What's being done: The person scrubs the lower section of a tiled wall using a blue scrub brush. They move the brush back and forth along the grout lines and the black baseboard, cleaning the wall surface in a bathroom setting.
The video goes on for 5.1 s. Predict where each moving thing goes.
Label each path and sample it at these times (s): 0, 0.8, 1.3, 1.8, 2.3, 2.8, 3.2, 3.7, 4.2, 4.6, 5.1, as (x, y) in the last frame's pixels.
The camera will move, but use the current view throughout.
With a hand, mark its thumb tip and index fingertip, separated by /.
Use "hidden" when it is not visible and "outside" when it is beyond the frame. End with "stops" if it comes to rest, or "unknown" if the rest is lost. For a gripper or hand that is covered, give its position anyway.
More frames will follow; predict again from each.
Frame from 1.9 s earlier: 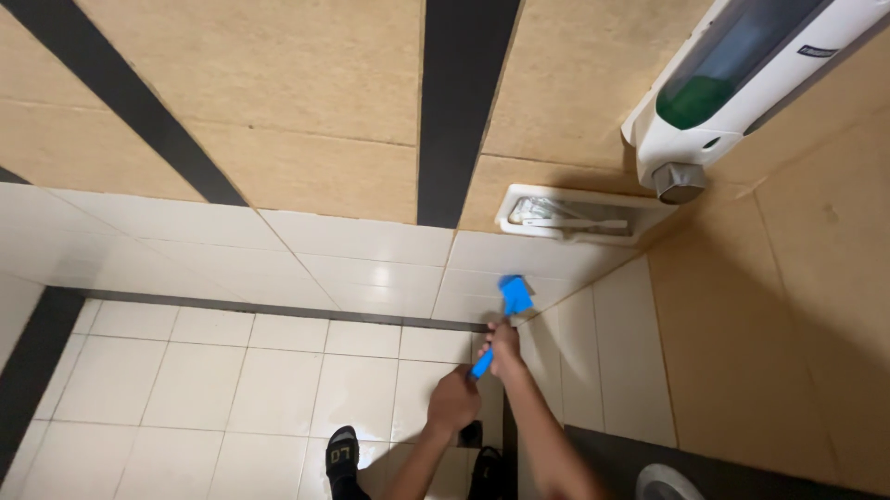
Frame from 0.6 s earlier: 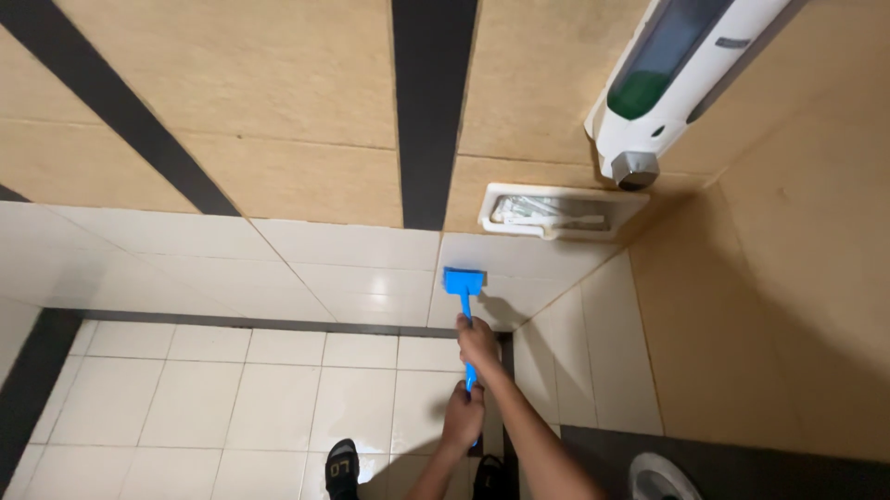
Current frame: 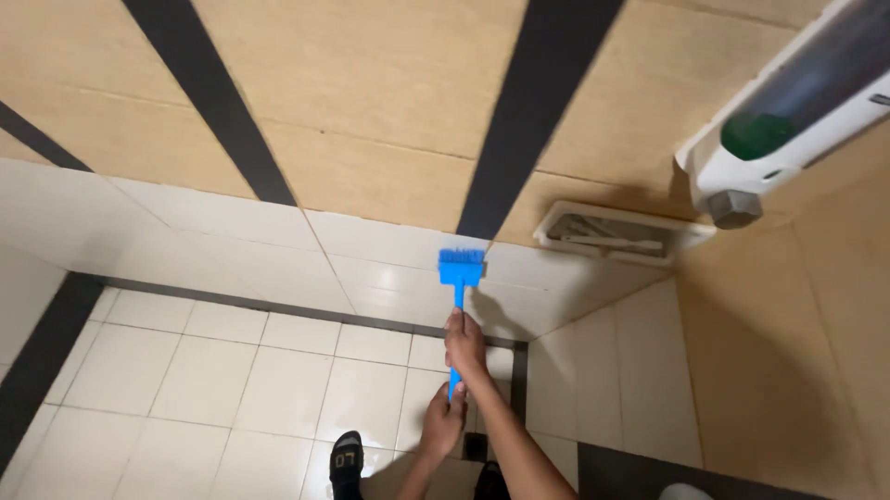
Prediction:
blue scrub brush: (459, 300) (448, 303) (454, 324) (459, 304) (450, 323) (440, 291) (444, 300) (442, 290) (433, 287) (423, 296) (429, 304)
left hand: (460, 384)/(466, 397) (446, 383)/(446, 395) (459, 392)/(460, 408) (468, 397)/(471, 404) (462, 397)/(461, 408) (448, 377)/(449, 387) (451, 377)/(451, 389) (449, 373)/(452, 377) (440, 370)/(440, 379) (433, 377)/(436, 385) (436, 379)/(437, 384)
right hand: (456, 308)/(446, 327) (444, 307)/(434, 325) (445, 327)/(442, 345) (454, 317)/(451, 331) (442, 326)/(441, 347) (432, 303)/(431, 318) (436, 303)/(434, 322) (433, 297)/(430, 316) (421, 295)/(419, 313) (414, 303)/(413, 322) (420, 307)/(419, 327)

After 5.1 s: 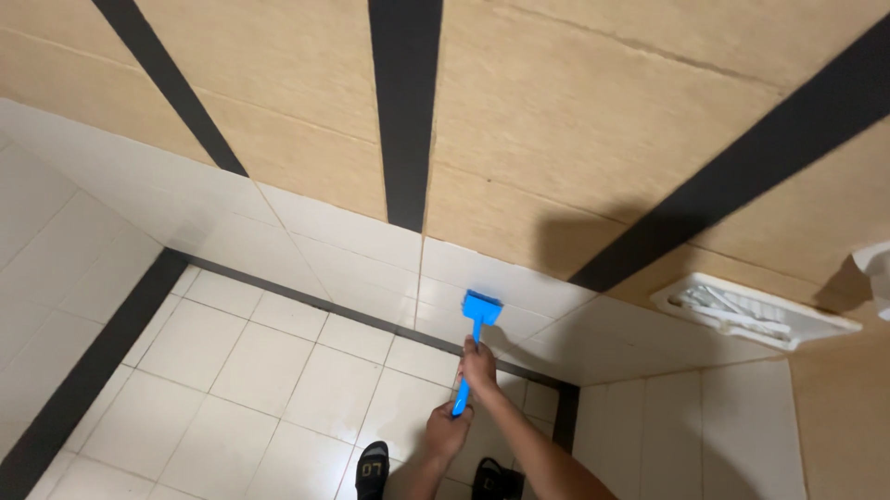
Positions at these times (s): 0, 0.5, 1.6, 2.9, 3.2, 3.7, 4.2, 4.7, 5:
blue scrub brush: (477, 333) (466, 328) (466, 321) (449, 315) (444, 308) (456, 329) (459, 332) (465, 336) (469, 353)
left hand: (470, 409)/(469, 415) (462, 410)/(461, 421) (458, 402)/(457, 413) (434, 396)/(436, 402) (431, 394)/(429, 406) (442, 409)/(440, 420) (450, 414)/(445, 429) (455, 421)/(451, 435) (460, 432)/(452, 450)
right hand: (468, 335)/(463, 353) (457, 334)/(454, 353) (455, 325)/(450, 344) (437, 318)/(431, 337) (431, 315)/(426, 331) (443, 334)/(438, 349) (449, 339)/(445, 358) (455, 348)/(450, 364) (461, 355)/(456, 371)

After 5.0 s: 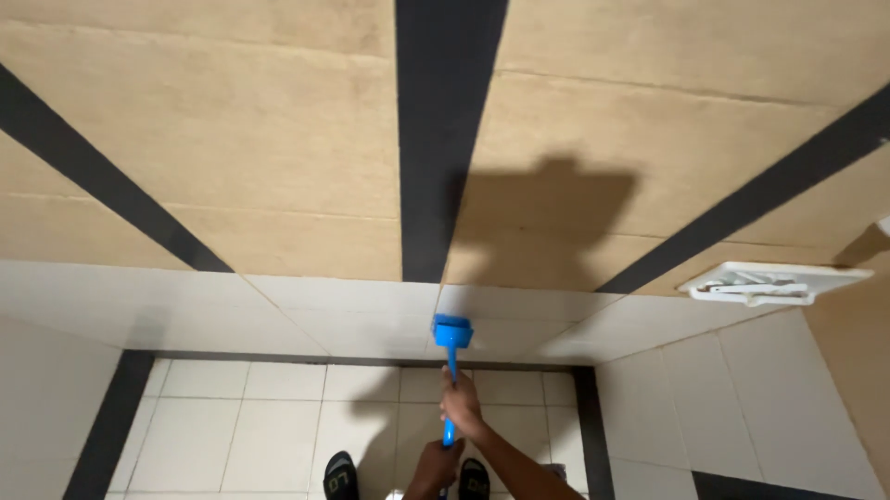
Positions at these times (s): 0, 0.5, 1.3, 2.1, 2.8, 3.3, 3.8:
blue scrub brush: (452, 360) (442, 344) (439, 344) (422, 354) (404, 347) (403, 362) (405, 365)
left hand: (463, 438)/(459, 457) (460, 432)/(458, 440) (445, 426)/(444, 438) (430, 432)/(429, 453) (419, 428)/(420, 441) (416, 438)/(415, 448) (422, 445)/(420, 454)
right hand: (444, 365)/(443, 381) (435, 360)/(437, 375) (427, 356)/(424, 371) (411, 362)/(406, 375) (389, 356)/(390, 374) (387, 373)/(386, 384) (389, 377)/(389, 396)

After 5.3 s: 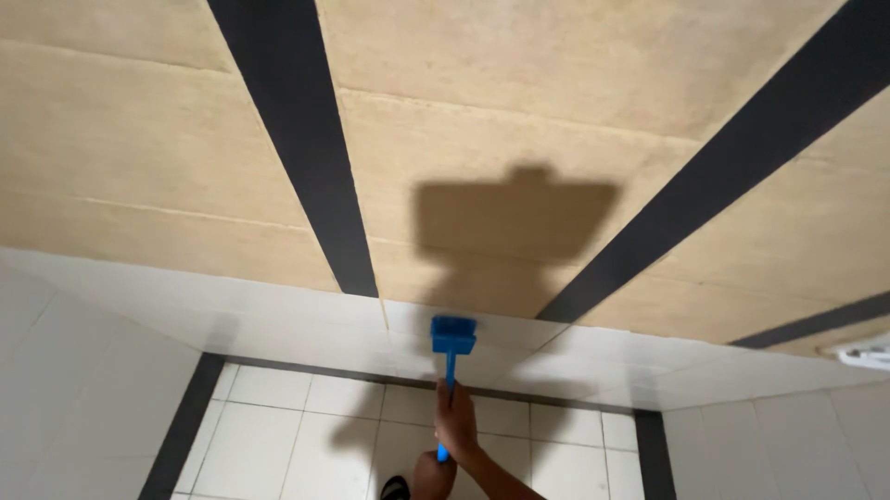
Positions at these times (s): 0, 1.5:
blue scrub brush: (451, 369) (411, 346)
left hand: (454, 452)/(450, 462) (424, 430)/(422, 445)
right hand: (440, 380)/(436, 397) (395, 361)/(400, 378)

